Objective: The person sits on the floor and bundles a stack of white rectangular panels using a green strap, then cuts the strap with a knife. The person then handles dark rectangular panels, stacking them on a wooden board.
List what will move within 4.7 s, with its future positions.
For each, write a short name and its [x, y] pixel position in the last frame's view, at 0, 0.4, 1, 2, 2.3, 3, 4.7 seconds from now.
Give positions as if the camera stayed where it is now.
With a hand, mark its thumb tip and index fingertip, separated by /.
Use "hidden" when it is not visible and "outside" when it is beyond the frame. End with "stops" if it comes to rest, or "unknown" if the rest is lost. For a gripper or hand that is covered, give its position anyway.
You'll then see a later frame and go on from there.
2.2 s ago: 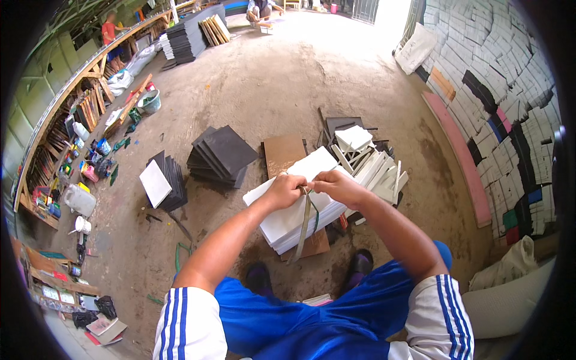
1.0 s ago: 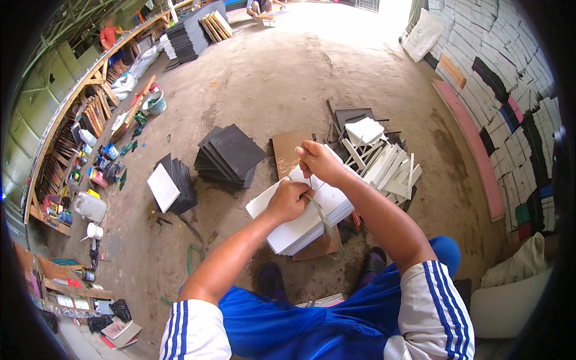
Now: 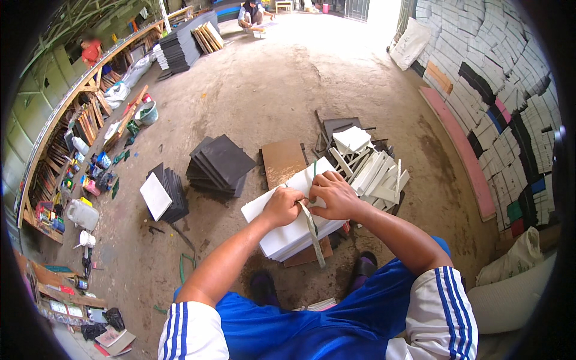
pale strap piece: [313, 234] [314, 232] [286, 231] [255, 180] [323, 168] [322, 172] [360, 197]
left hand: [303, 204]/[302, 204] [306, 200]/[303, 202] [312, 198]/[307, 197] [304, 196]/[310, 187] [314, 191]/[314, 188] [314, 190]/[314, 189] [309, 188]/[312, 195]
right hand: [311, 207]/[315, 198] [320, 202]/[321, 199] [305, 218]/[308, 217] [307, 177]/[306, 187] [313, 178]/[312, 189] [315, 179]/[315, 190] [310, 198]/[314, 192]

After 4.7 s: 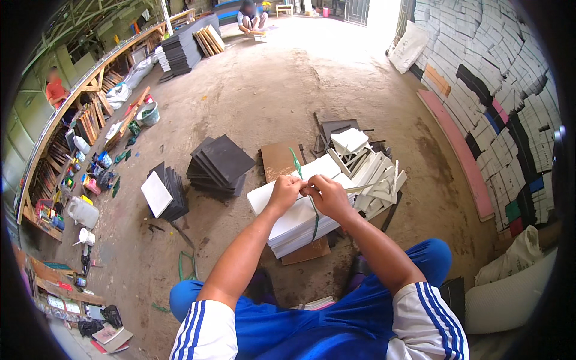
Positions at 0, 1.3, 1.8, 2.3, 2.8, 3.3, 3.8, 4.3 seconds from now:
green strap: [307, 191] [309, 188] [306, 190] [306, 198] [314, 194] [313, 198] [311, 197] [299, 202]
pale strap piece: [356, 189] [337, 157] [335, 159] hidden hidden hidden hidden hidden
left hand: [306, 181]/[309, 188] [307, 188]/[296, 171] [307, 196]/[300, 191] [306, 201]/[299, 201] [304, 201]/[300, 202] [311, 201]/[303, 203] [315, 199]/[309, 200] [301, 203]/[295, 206]
right hand: [307, 190]/[311, 184] [314, 188]/[311, 186] [310, 191]/[307, 189] [309, 194]/[308, 190] [315, 176]/[328, 180] [320, 167]/[319, 174] [318, 158]/[320, 165] [302, 157]/[309, 166]

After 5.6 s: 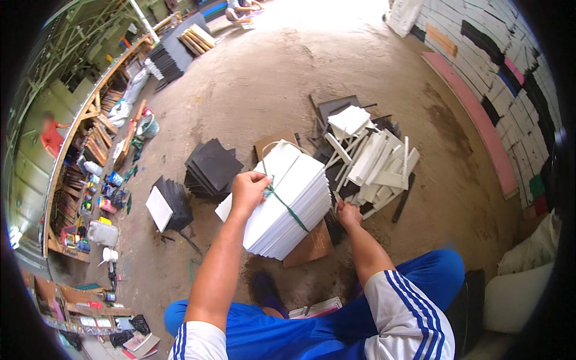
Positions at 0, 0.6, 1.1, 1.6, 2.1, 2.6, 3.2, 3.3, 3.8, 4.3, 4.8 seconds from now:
stack of white panels: [281, 200] [281, 200] [281, 200] [281, 200] [281, 200] [281, 200] [281, 200] [281, 200] [281, 200] [277, 210] [393, 171]
green strap: [272, 192] [275, 188] [279, 188] [279, 190] [281, 192] [281, 192] [281, 192] [281, 192] [281, 192] [285, 197] [434, 195]
red-handled knife: [339, 201] [354, 168] [292, 171] [295, 166] [351, 174] [350, 210] stops
pale strap piece: [275, 148] [282, 149] [288, 146] [284, 141] [280, 145] [300, 145] [197, 207] [195, 235] [224, 246] hidden hidden
left hand: [270, 177]/[269, 180] [279, 162]/[277, 163] [283, 159]/[282, 162] [279, 161]/[279, 163] [280, 160]/[279, 163] [303, 160]/[299, 161] [163, 238]/[167, 233] [179, 262]/[182, 257] [226, 253]/[235, 258] [239, 219]/[259, 204] [303, 165]/[334, 145]
right hand: [340, 212]/[346, 207] [352, 174]/[355, 168] [317, 168]/[301, 164] [319, 165]/[308, 160] [350, 175]/[353, 182] [359, 175]/[365, 164] [206, 211]/[208, 209] [196, 242]/[196, 239] [214, 245]/[209, 231] [296, 160]/[323, 158] [481, 96]/[456, 107]

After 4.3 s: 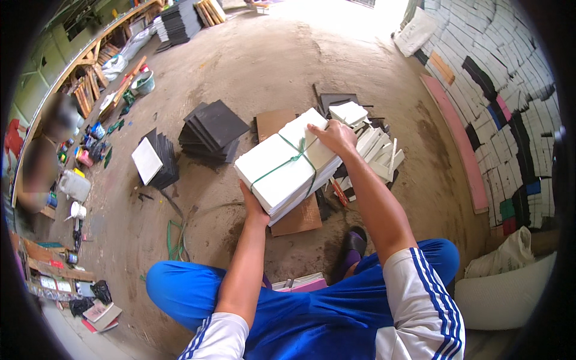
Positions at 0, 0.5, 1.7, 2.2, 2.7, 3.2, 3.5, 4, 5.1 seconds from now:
stack of white panels: [290, 166] [400, 135] [431, 205] [429, 205] [427, 208] [385, 203] [393, 202] [418, 223] [422, 223]
green strap: [300, 155] [431, 163] [439, 202] [438, 202] [431, 206] [389, 200] [396, 198] [422, 221] [422, 219]
left hand: [240, 175]/[259, 167] [329, 124]/[351, 117] [425, 212]/[413, 205] [427, 182]/[415, 183] [434, 188]/[414, 190] [358, 173]/[362, 179] [369, 172]/[375, 183] [394, 214]/[384, 224] [416, 193]/[413, 174]
right hand: [309, 127]/[329, 133] [469, 104]/[448, 111] [461, 199]/[478, 187] [460, 185]/[474, 182] [440, 226]/[429, 223] [433, 195]/[435, 195] [415, 196]/[410, 201] [439, 212]/[442, 215] [421, 248]/[432, 261]

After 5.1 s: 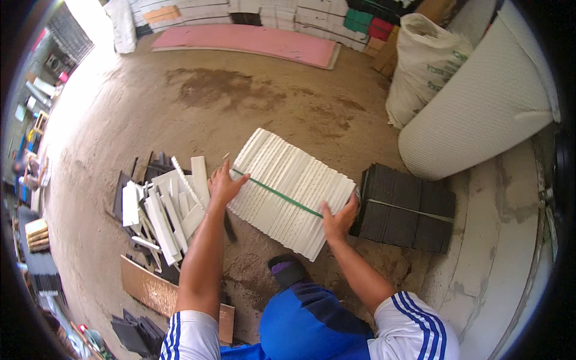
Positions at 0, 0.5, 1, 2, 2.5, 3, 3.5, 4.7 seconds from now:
stack of white panels: [288, 193] [282, 192] [393, 173] [438, 216] hidden hidden hidden hidden
green strap: [281, 195] [280, 194] [394, 173] [442, 203] hidden hidden hidden hidden
pale strap piece: hidden hidden hidden hidden hidden [201, 355] [201, 355] [182, 347]
left hand: [246, 175]/[223, 162] [260, 207]/[248, 208] [361, 144]/[349, 125] [379, 215]/[360, 185] [115, 307]/[112, 287] outside [220, 357]/[214, 357] outside
right hand: [321, 204]/[348, 193] [302, 166]/[307, 155] [404, 218]/[417, 199] [367, 217]/[391, 205] [127, 310]/[97, 284] [197, 348]/[187, 340] [213, 329]/[208, 327] [188, 353]/[193, 353]

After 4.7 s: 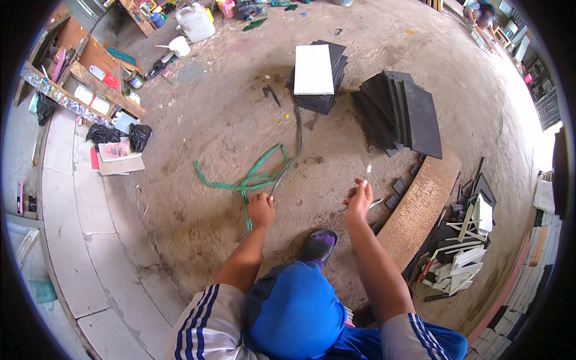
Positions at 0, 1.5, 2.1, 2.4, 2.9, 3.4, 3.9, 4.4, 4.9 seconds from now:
pale strap piece: [368, 171] [427, 202] [440, 204] [426, 202] [405, 206] [409, 198] [421, 196] [418, 194] [405, 186]
dark grey strap: [295, 153] [385, 249] [395, 259] [382, 254] [415, 237] [419, 279] [392, 272] [391, 274] [386, 270]
left hand: [272, 198]/[264, 196] [448, 179]/[433, 205] [444, 208]/[433, 222] [431, 208]/[418, 220] [407, 211]/[397, 219] [414, 207]/[407, 210] [427, 204]/[427, 204] [426, 204]/[425, 201] [412, 186]/[407, 190]
right hand: [364, 180]/[355, 180] [441, 207]/[443, 196] [451, 214]/[447, 196] [433, 207]/[427, 207] [416, 219]/[418, 220] [419, 211]/[419, 210] [435, 201]/[429, 208] [427, 201]/[420, 197] [415, 196]/[409, 195]

